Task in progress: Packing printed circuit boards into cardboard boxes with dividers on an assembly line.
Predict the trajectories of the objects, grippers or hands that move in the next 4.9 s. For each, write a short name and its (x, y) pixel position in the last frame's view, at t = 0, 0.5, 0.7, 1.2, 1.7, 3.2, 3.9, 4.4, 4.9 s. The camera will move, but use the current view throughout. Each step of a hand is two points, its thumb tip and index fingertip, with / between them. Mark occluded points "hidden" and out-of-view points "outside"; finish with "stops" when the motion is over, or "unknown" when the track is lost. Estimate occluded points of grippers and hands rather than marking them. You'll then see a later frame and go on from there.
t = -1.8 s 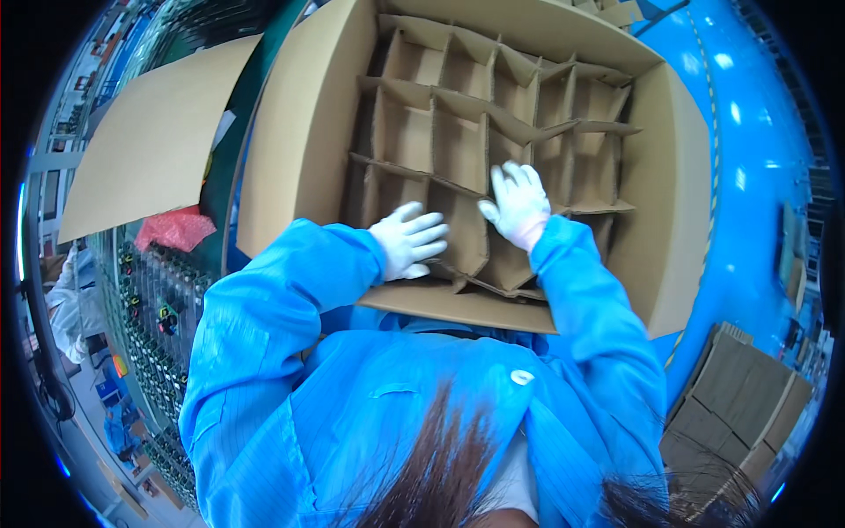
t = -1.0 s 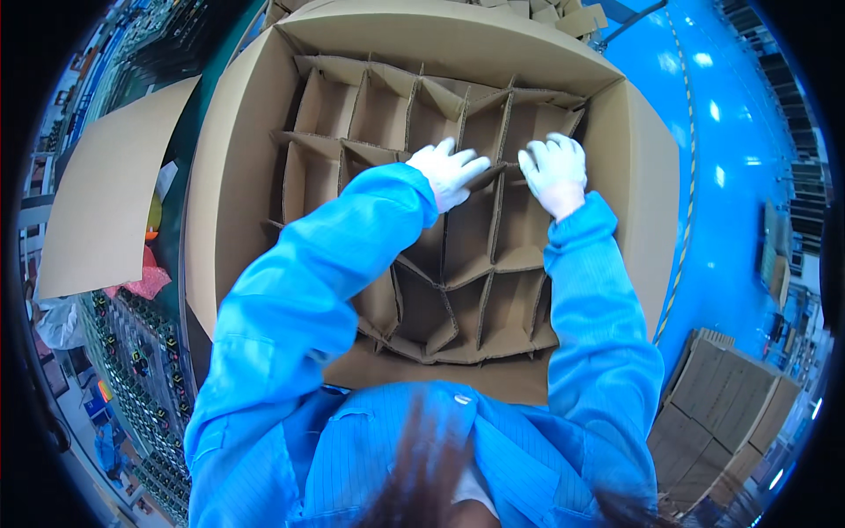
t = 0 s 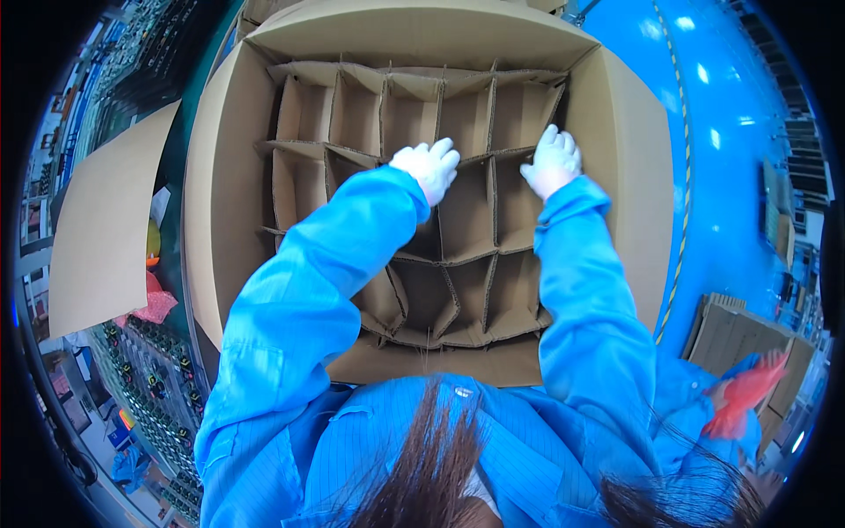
cardboard divider grid: (422, 211) (434, 205) (448, 210) (444, 201) (441, 200) (428, 192) (420, 200) (420, 213) (405, 210)
left hand: (442, 172)/(446, 159) (515, 86)/(512, 77) (518, 72)/(511, 67) (523, 71)/(520, 64) (518, 81)/(515, 75) (496, 79)/(499, 58) (421, 67)/(414, 55) (350, 168)/(358, 145) (369, 322)/(375, 297)
right hand: (534, 147)/(554, 128) (548, 111)/(561, 114) (542, 109)/(551, 114) (532, 112)/(539, 115) (538, 115)/(544, 118) (533, 85)/(550, 68) (544, 121)/(568, 108) (516, 188)/(529, 160) (490, 232)/(493, 209)

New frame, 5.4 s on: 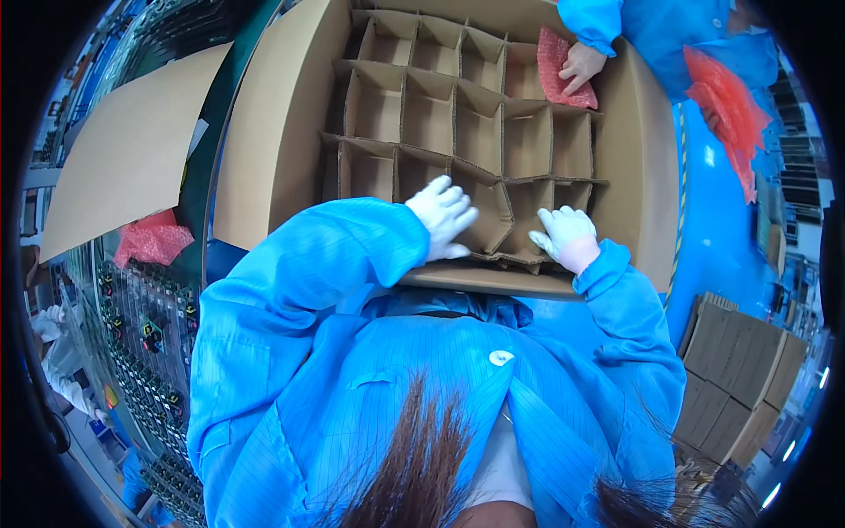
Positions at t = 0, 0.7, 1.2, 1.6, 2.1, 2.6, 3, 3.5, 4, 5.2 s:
cardboard divider grid: (462, 139) (446, 145) (400, 145) stops
green circuit board: hidden (151, 331) (151, 331) (151, 331) (151, 331) (145, 323) (129, 373) (152, 346) (187, 318) (563, 132)
green circuit board: hidden hidden hidden hidden hidden hidden (182, 389) (176, 392) (140, 409) (569, 49)
left hand: (463, 245)/(477, 212) (512, 225)/(507, 207) (197, 347)/(195, 341) (155, 312)/(143, 305) (141, 379)/(141, 376) (197, 413)/(185, 400) (199, 408)/(187, 398) (189, 408)/(183, 401) (161, 409)/(152, 401) (553, 63)/(551, 46)
right hand: (539, 236)/(547, 214) (545, 195)/(542, 176) (444, 183)/(428, 162) (248, 319)/(238, 300) (152, 328)/(143, 318) (163, 340)/(162, 336) (144, 379)/(140, 368) (164, 358)/(156, 338) (214, 338)/(202, 303) (551, 163)/(554, 159)

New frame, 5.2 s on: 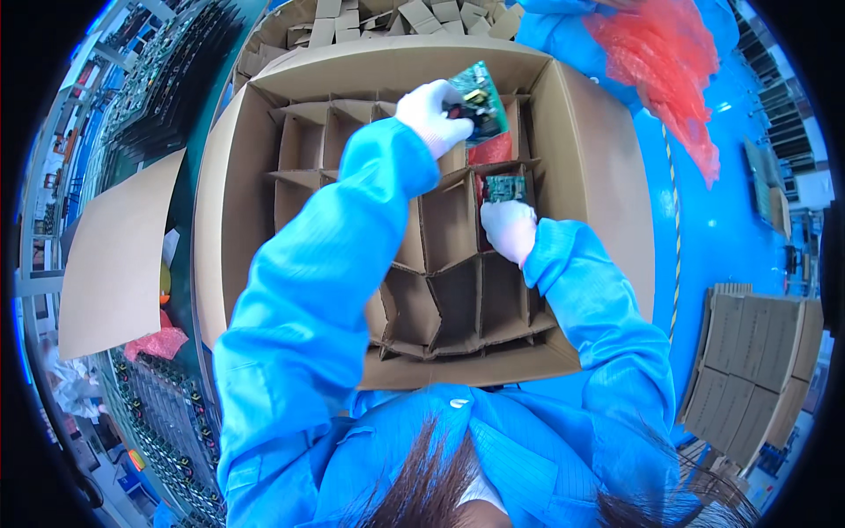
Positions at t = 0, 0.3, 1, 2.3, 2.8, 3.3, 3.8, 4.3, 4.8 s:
green circuit board: (503, 191) (501, 199) (492, 215) stops
green circuit board: (478, 103) (503, 123) (476, 130) hidden hidden hidden hidden (471, 145) (471, 145)
green circuit board: hidden hidden hidden (192, 449) (215, 489) (212, 494) (163, 417) (267, 292) (325, 278)
green circuit board: hidden hidden hidden (176, 449) (178, 434) (166, 467) (145, 377) (405, 288) (448, 256)
left hand: (461, 129)/(459, 105) (487, 135)/(490, 118) (490, 172)/(492, 158) (192, 459)/(197, 460) (218, 506)/(219, 498) (217, 510)/(211, 503) (161, 433)/(144, 419) (231, 312)/(236, 294) (325, 315)/(330, 308)
right hand: (496, 227)/(500, 221) (494, 233)/(498, 229) (513, 245)/(521, 232) (161, 446)/(160, 444) (196, 452)/(196, 447) (164, 464)/(159, 463) (165, 388)/(132, 375) (429, 274)/(433, 259) (478, 251)/(478, 233)

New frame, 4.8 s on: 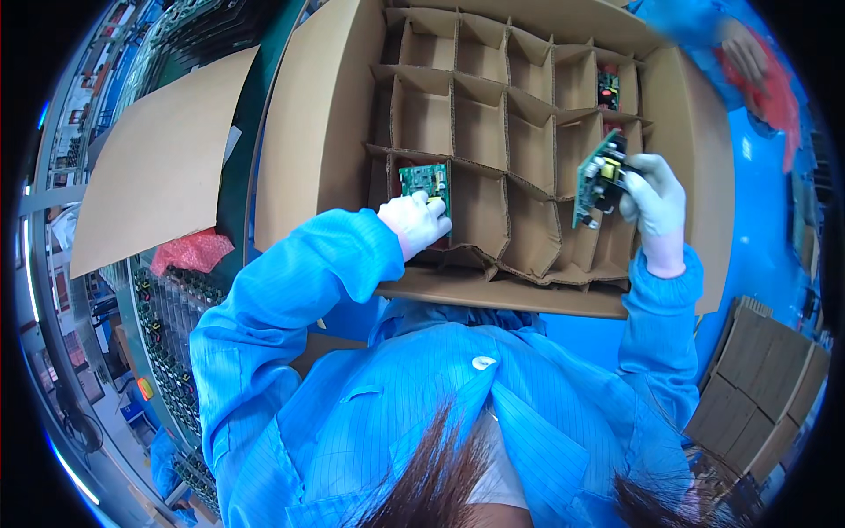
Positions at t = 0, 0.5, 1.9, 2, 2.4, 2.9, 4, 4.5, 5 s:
green circuit board: (601, 178) (646, 235) (640, 214) (605, 225) (483, 271) (475, 256) (479, 212) hidden hidden
left hand: (423, 227)/(429, 220) (414, 225)/(423, 219) (284, 252)/(288, 216) (283, 257)/(289, 222) (256, 273)/(263, 242) (228, 307)/(234, 277) (214, 357)/(213, 348) (200, 370)/(205, 378) (199, 373)/(204, 381)
right hand: (627, 180)/(625, 165) (669, 239)/(670, 222) (648, 267)/(670, 227) (624, 274)/(646, 232) (529, 285)/(527, 247) (513, 239)/(505, 220) (491, 194)/(485, 179) (169, 334)/(170, 330) (168, 326)/(172, 313)

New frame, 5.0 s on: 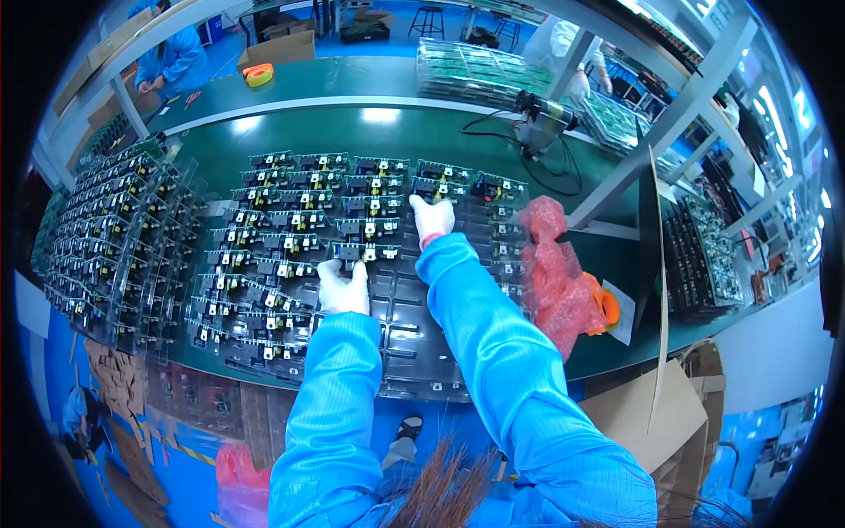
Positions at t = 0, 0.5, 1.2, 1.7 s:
green circuit board: (363, 255) (375, 271) (596, 390) (648, 489)
green circuit board: (438, 189) (453, 177) outside outside
left hand: (359, 266)/(337, 263) (341, 276)/(330, 261) (564, 361)/(567, 330) (631, 469)/(645, 436)
right hand: (418, 199)/(431, 205) (460, 194)/(457, 198) outside outside

